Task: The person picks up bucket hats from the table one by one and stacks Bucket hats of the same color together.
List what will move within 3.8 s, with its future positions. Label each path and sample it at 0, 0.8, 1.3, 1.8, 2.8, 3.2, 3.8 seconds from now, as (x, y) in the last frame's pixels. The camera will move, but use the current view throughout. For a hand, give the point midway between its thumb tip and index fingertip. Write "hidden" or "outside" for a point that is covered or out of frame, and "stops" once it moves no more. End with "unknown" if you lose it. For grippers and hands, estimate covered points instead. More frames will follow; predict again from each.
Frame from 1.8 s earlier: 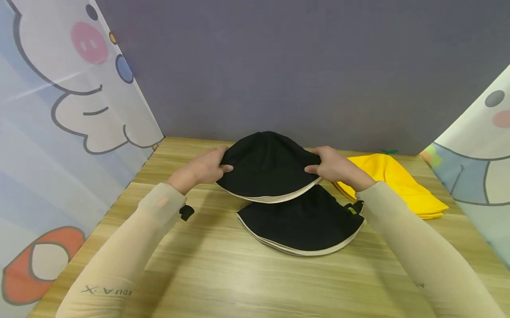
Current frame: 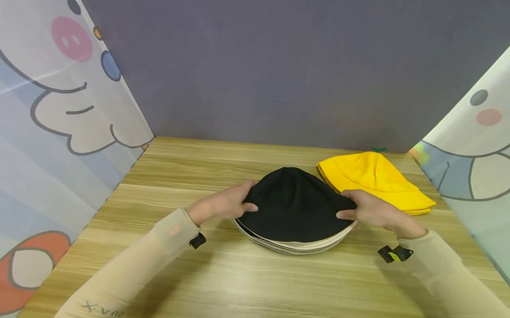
left hand: (257, 200) (256, 209) (258, 208) (258, 208) (271, 220) (267, 218) unknown
right hand: (339, 212) (331, 219) (332, 216) (332, 214) (321, 226) (314, 222) unknown

